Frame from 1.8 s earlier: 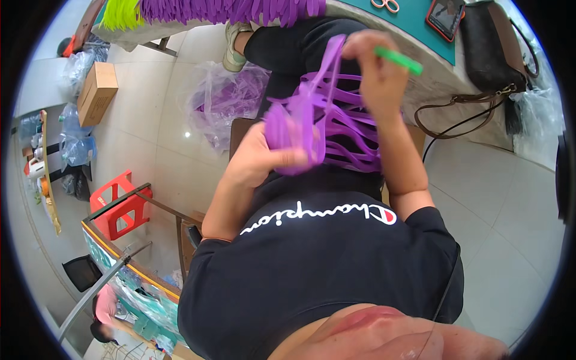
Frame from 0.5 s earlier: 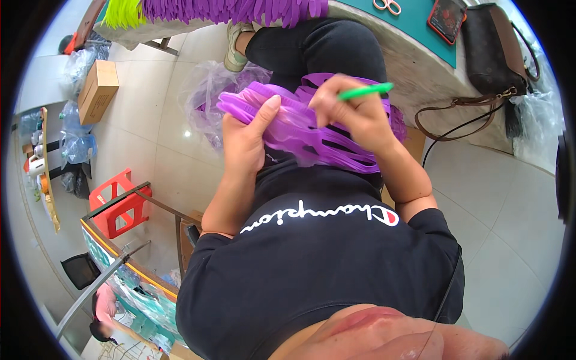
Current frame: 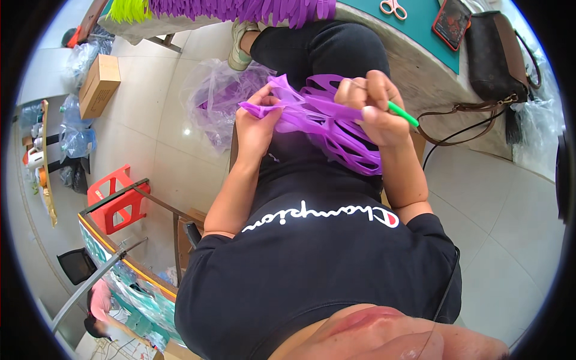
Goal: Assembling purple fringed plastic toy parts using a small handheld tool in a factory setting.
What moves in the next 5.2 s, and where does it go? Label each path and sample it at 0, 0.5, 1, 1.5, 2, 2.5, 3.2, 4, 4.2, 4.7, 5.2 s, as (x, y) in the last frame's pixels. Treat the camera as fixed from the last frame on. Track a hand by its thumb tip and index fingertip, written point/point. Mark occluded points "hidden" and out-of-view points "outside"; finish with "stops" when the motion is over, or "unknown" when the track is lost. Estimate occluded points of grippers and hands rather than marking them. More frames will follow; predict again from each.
green-handled trimming knife: (399, 112) (372, 90) (357, 110) (396, 34) (343, 143) (335, 144) (378, 135) (335, 141) (338, 139) (416, 165) (340, 91)
bundle of purple plastic straps: (320, 121) (310, 125) (305, 127) (328, 134) (297, 126) (294, 130) (314, 135) (347, 116) (354, 118) (334, 121) (320, 132)
left hand: (281, 107)/(276, 89) (285, 117)/(266, 87) (294, 118)/(268, 81) (293, 207)/(313, 178) (276, 99)/(276, 98) (279, 101)/(276, 98) (274, 115)/(264, 102) (286, 133)/(274, 105) (288, 134)/(279, 106) (279, 113)/(275, 97) (275, 127)/(280, 109)
right hand: (365, 114)/(382, 105) (338, 69)/(327, 56) (328, 107)/(312, 113) (368, 22)/(355, 26) (304, 126)/(304, 118) (302, 125)/(303, 118) (328, 142)/(352, 129) (301, 136)/(322, 130) (303, 134)/(325, 129) (395, 214)/(408, 186) (327, 73)/(328, 62)

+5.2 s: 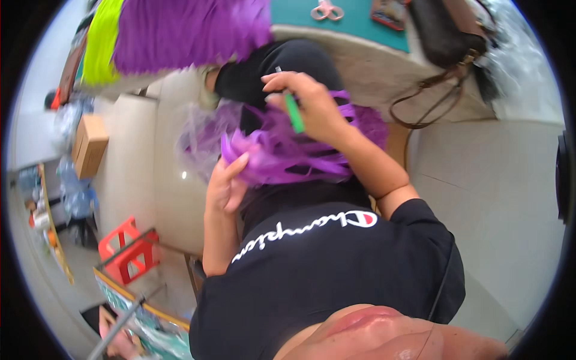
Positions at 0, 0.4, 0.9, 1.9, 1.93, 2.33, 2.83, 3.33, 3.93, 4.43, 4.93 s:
green-handled trimming knife: (292, 110) (302, 129) (313, 124) (341, 75) (348, 59) (333, 85) (310, 166) (312, 125) (364, 126) (361, 118) (358, 110)
bundle of purple plastic straps: (288, 151) (269, 158) (276, 147) (288, 146) (293, 150) (281, 149) (263, 150) (275, 149) (299, 147) (301, 141) (294, 150)
left hand: (244, 157)/(248, 140) (253, 155)/(236, 127) (255, 147)/(256, 130) (285, 180)/(282, 157) (288, 184)/(284, 155) (260, 145)/(247, 125) (251, 137)/(229, 120) (253, 141)/(232, 123) (255, 144)/(254, 129) (244, 145)/(252, 141) (279, 135)/(302, 152)
right hand: (275, 97)/(273, 87) (276, 138)/(267, 142) (270, 135)/(269, 117) (307, 74)/(302, 75) (310, 60)/(304, 63) (302, 88)/(297, 94) (274, 155)/(273, 147) (281, 125)/(283, 123) (352, 148)/(356, 129) (395, 108)/(385, 100) (359, 121)/(358, 110)

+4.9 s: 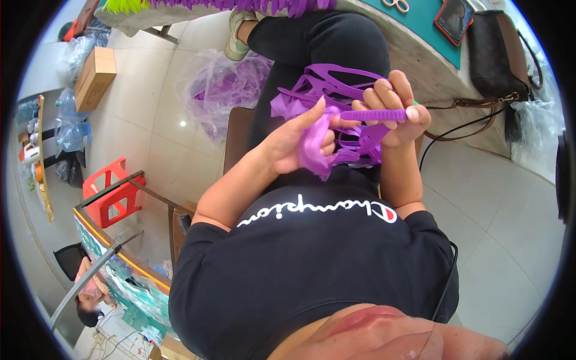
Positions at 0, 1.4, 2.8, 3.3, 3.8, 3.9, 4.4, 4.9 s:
green-handled trimming knife: (415, 103) (353, 92) (371, 123) (376, 110) (378, 111) (375, 115) (429, 44) (361, 154)
bundle of purple plastic straps: (335, 121) (322, 120) (340, 118) (327, 109) (327, 111) (327, 111) (345, 116) (333, 98)
left hand: (320, 102)/(339, 126) (274, 112)/(286, 100) (310, 112)/(309, 102) (315, 113)/(315, 101) (312, 114)/(312, 101) (312, 114)/(312, 101) (315, 182)/(320, 170) (294, 99)/(296, 98)
right hand: (415, 115)/(413, 104) (330, 79)/(340, 78) (343, 109)/(347, 95) (350, 109)/(343, 107) (351, 109)/(345, 107) (345, 112)/(342, 110) (415, 34)/(406, 34) (324, 137)/(327, 126)

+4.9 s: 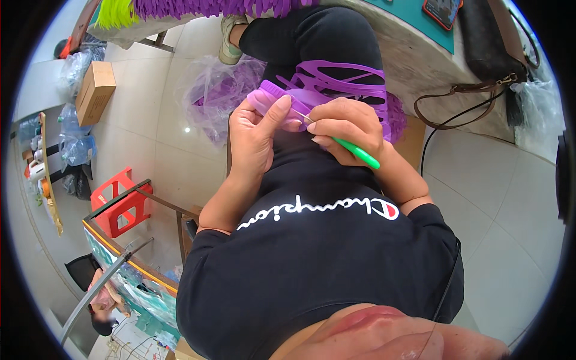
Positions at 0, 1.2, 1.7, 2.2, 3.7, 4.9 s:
green-handled trimming knife: (353, 149) (427, 127) (390, 100) hidden hidden (439, 102)
bundle of purple plastic straps: (320, 94) (337, 107) (341, 118) (323, 112) hidden (394, 86)
left hand: (283, 99)/(285, 98) (263, 113)/(261, 101) (236, 127)/(234, 115) (255, 110)/(251, 95) unknown
right hand: (315, 135)/(316, 124) (402, 142)/(414, 128) (369, 77)/(382, 85) (383, 120)/(369, 121) (508, 156)/(507, 146) (425, 92)/(428, 98)

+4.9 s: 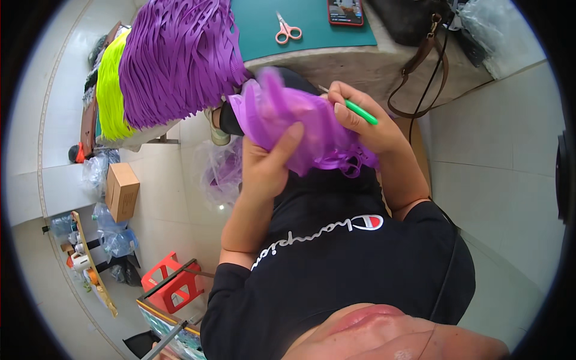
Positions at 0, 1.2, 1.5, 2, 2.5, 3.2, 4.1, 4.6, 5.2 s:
green-handled trimming knife: (356, 109) (319, 125) (320, 131) (335, 117) (336, 119) (368, 84) (332, 143) (342, 104) (422, 90)
bundle of purple plastic straps: (301, 126) (299, 156) (303, 156) (298, 154) (298, 157) (324, 156) (293, 153) (301, 151) (303, 151)
left hand: (296, 129)/(295, 103) (275, 151)/(273, 136) (282, 145)/(283, 130) (284, 138)/(279, 125) (283, 140)/(276, 129) (300, 156)/(298, 156) (270, 129)/(272, 126) (276, 133)/(275, 131) (272, 136)/(243, 120)
right hand: (334, 111)/(348, 111) (288, 134)/(313, 122) (294, 134)/(316, 125) (310, 126)/(304, 122) (311, 126)/(306, 125) (329, 63)/(329, 57) (301, 141)/(295, 132) (305, 114)/(305, 117) (405, 92)/(412, 86)

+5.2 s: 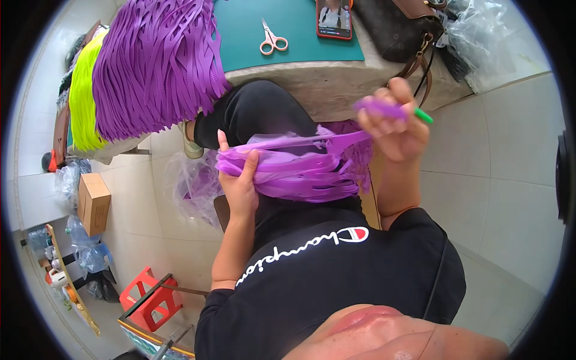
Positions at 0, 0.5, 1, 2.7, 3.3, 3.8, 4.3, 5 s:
green-handled trimming knife: (420, 114) (418, 119) (416, 124) (330, 121) (313, 178) (312, 128) (340, 126) (340, 155)
bundle of purple plastic straps: (292, 171) (289, 171) (286, 170) (274, 176) (265, 174) (282, 172) (286, 175) (289, 174)
left hand: (256, 152)/(224, 133) (225, 155)/(213, 149) (251, 163)/(246, 148) (257, 166)/(259, 157) (249, 153)/(252, 152) (258, 156)/(251, 146) (260, 161)/(250, 148) (257, 159)/(241, 137)
right hand: (405, 117)/(410, 109) (501, 98)/(503, 99) (429, 103)/(399, 137) (319, 98)/(323, 144) (278, 171)/(284, 170) (296, 124)/(291, 129) (301, 120)/(295, 135) (306, 149)/(314, 151)

